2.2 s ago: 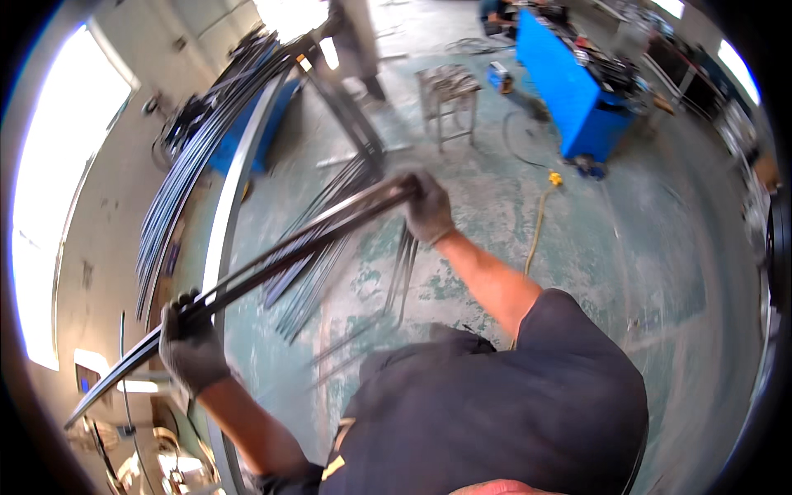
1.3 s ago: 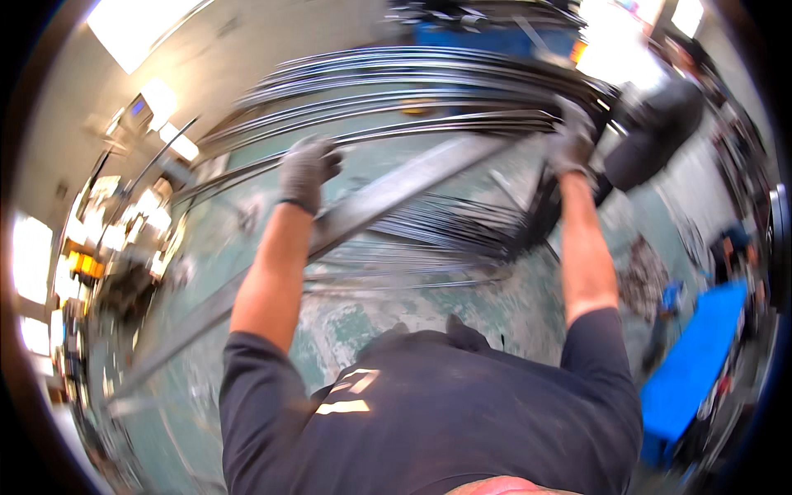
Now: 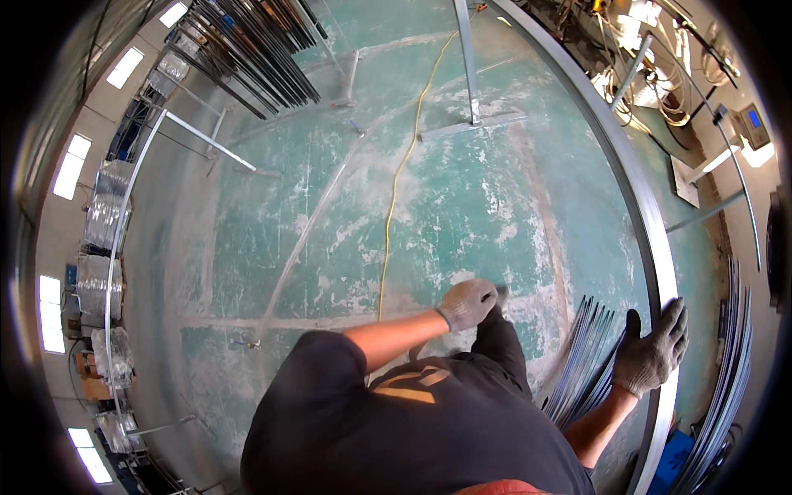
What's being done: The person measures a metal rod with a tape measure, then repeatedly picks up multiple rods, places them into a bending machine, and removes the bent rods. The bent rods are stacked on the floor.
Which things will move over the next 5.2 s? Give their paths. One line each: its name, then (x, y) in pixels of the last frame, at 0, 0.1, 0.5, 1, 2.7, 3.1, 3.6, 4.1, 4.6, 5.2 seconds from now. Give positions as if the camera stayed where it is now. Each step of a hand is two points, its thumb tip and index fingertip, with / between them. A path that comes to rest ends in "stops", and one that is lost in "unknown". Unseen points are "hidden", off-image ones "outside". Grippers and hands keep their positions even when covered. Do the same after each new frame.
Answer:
left hand: (493, 297)/(490, 296) (483, 279)/(481, 279) (404, 149)/(401, 154) (372, 81)/(372, 85) outside outside outside outside outside outside
right hand: (643, 311)/(682, 297) (627, 241)/(666, 218) (498, 42)/(513, 23) (404, 31)/(407, 32) outside outside outside outside outside (476, 6)/(481, 8)

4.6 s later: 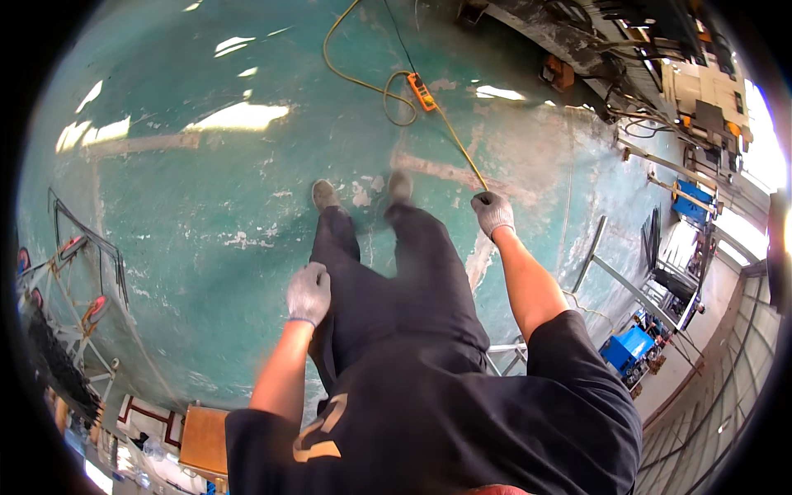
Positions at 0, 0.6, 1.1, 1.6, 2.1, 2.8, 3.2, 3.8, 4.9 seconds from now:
left hand: (324, 274)/(323, 271) (342, 234)/(341, 231) (340, 220)/(338, 218) (339, 207)/(337, 205) (342, 208)/(341, 204) (342, 238)/(336, 239) (331, 287)/(334, 280) (200, 369)/(204, 361) (138, 404)/(140, 401)
right hand: (475, 201)/(478, 200) (440, 110)/(450, 103) (432, 106)/(437, 108) (431, 104)/(435, 106) (428, 104)/(434, 102) (466, 185)/(476, 175) (425, 161)/(431, 146) (163, 253)/(164, 228) unknown

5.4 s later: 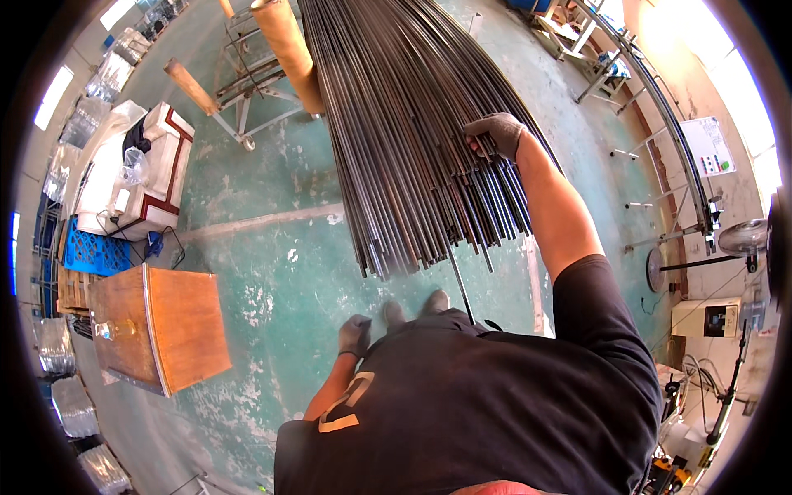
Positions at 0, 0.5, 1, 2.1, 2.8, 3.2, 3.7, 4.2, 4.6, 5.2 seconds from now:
bundle of long dark metal rods: (436, 80) (440, 77) (428, 59) (483, 239) (525, 405) (553, 491) outside outside outside outside
left hand: (369, 322)/(368, 322) (371, 318)/(372, 319) (350, 307)/(352, 307) (485, 339)/(487, 346) (539, 409)/(537, 414) (578, 434)/(575, 441) (633, 466)/(628, 467) (671, 478)/(668, 480) (667, 482)/(663, 484) (677, 478)/(674, 477)
right hand: (470, 132)/(470, 137) (474, 120)/(470, 129) (454, 113)/(472, 129) (522, 454)/(528, 464) outside outside outside outside outside outside

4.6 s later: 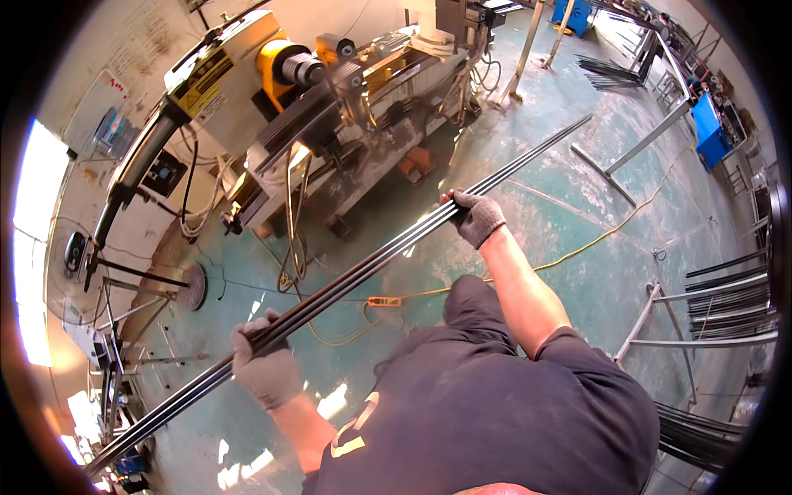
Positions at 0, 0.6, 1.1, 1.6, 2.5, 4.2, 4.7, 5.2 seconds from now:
bundle of long dark metal rods: (365, 269) (386, 129) (374, 97) (370, 88) (371, 83) (413, 92) (391, 59) (391, 59)
left hand: (228, 332)/(240, 328) (226, 188)/(240, 184) (252, 162)/(252, 149) (249, 146)/(255, 145) (272, 135)/(268, 136) (265, 210)/(267, 214) (405, 272)/(407, 271) (449, 333)/(445, 334)
right hand: (455, 194)/(456, 191) (477, 61)/(469, 69) (449, 35)/(447, 38) (481, 15)/(475, 20) (477, 16)/(470, 20) (465, 28)/(465, 28) (428, 153)/(430, 156) (413, 285)/(412, 279)

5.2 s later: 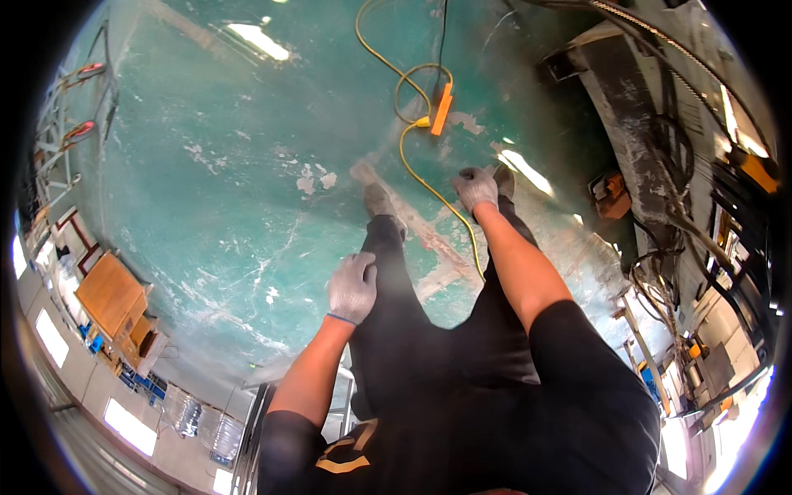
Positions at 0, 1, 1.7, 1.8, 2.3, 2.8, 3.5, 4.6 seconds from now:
orange power strip: (442, 109) (448, 106) (445, 81) (444, 76) (437, 68) (440, 52) (422, 47) (422, 58)
yellow plug with cord: (423, 123) (425, 126) (431, 123) (432, 117) (431, 116) (429, 75) (420, 63) (421, 76)
left hand: (372, 268)/(370, 259) (423, 137)/(415, 129) (423, 126)/(422, 125) (422, 120)/(420, 118) (429, 119)/(425, 119) (429, 81)/(424, 72) (413, 69)/(414, 62) (404, 77)/(398, 66)
right hand: (455, 179)/(465, 172) (446, 123)/(448, 120) (449, 94)/(449, 88) (448, 89)/(448, 80) (444, 76)/(442, 68) (450, 58)/(449, 51) (435, 50)/(432, 43) (431, 74)/(431, 65)

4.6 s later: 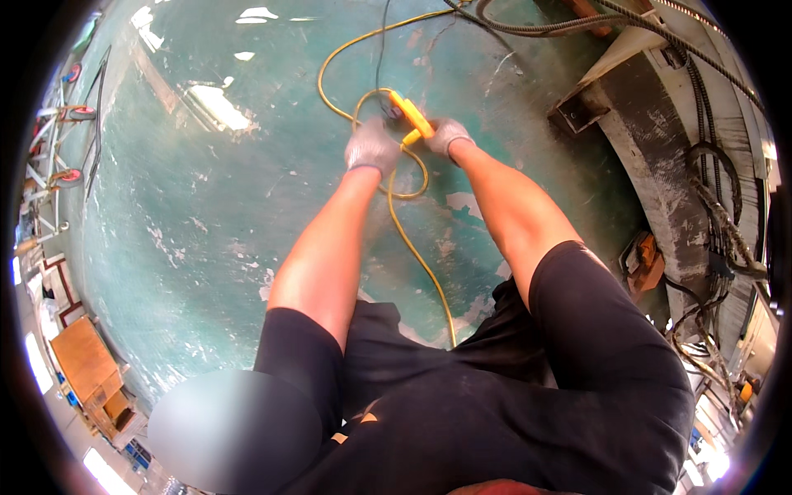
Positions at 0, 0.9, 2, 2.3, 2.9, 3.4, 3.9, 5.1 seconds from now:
orange power strip: (411, 114) (426, 143) stops
left hand: (386, 139)/(379, 127) (371, 432)/(379, 409) (753, 332)/(742, 302) (736, 366)/(731, 347) (680, 461)/(680, 452) (682, 477)/(681, 472) (687, 480)/(685, 479) unknown
right hand: (425, 138)/(424, 127) outside (617, 494)/(608, 484) outside/(577, 491) outside/(645, 489) outside (681, 491)/(681, 487) unknown

